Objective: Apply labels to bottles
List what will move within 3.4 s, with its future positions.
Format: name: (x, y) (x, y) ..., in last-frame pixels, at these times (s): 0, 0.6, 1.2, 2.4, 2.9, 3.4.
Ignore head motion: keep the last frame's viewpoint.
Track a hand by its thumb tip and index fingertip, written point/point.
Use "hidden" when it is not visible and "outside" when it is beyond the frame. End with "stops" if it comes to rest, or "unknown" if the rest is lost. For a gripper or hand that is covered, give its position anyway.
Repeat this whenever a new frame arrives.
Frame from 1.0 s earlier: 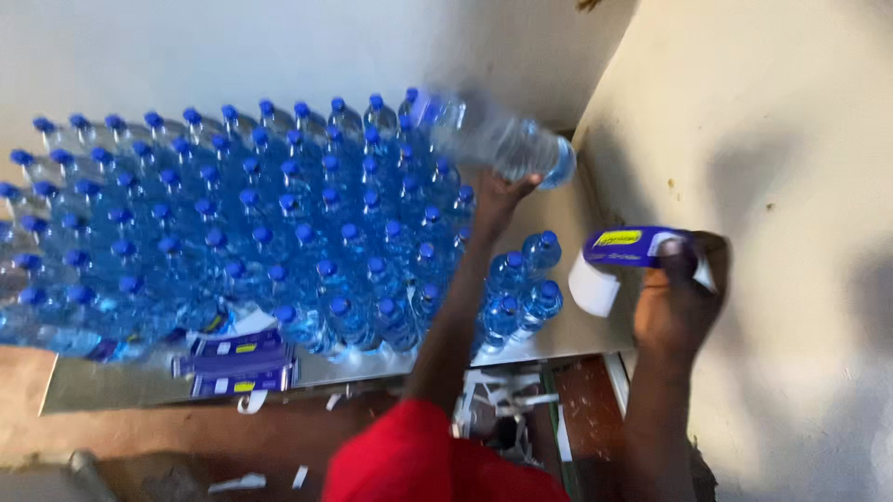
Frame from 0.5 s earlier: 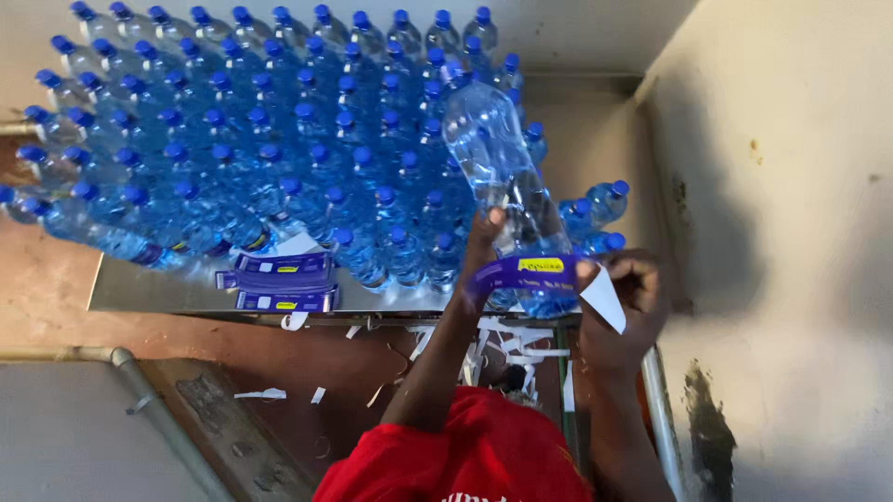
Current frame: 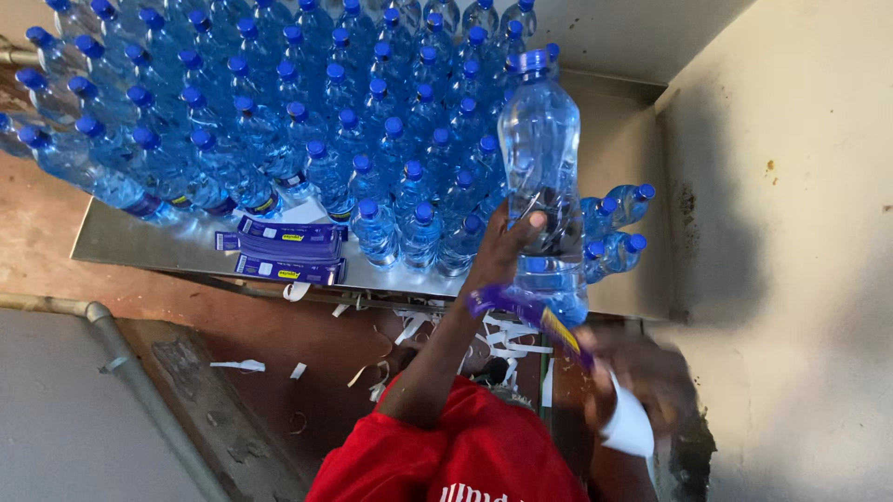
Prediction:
clear water bottle with blue cap: (543, 195) (559, 220) (570, 231) (595, 275) (760, 297) (733, 366)
purple and yellow label: (548, 323) (565, 321) (572, 324) (552, 373) (613, 286) (593, 378)
left hand: (540, 223)/(544, 192) (549, 247)/(557, 217) (555, 259)/(564, 224) (555, 354)/(590, 266) (604, 376)/(607, 332) (625, 358)/(636, 326)
right hand: (595, 381)/(624, 389) (611, 344)/(644, 348) (616, 339)/(650, 346) (559, 364)/(582, 301) (700, 309)/(757, 289) (708, 426)/(705, 321)

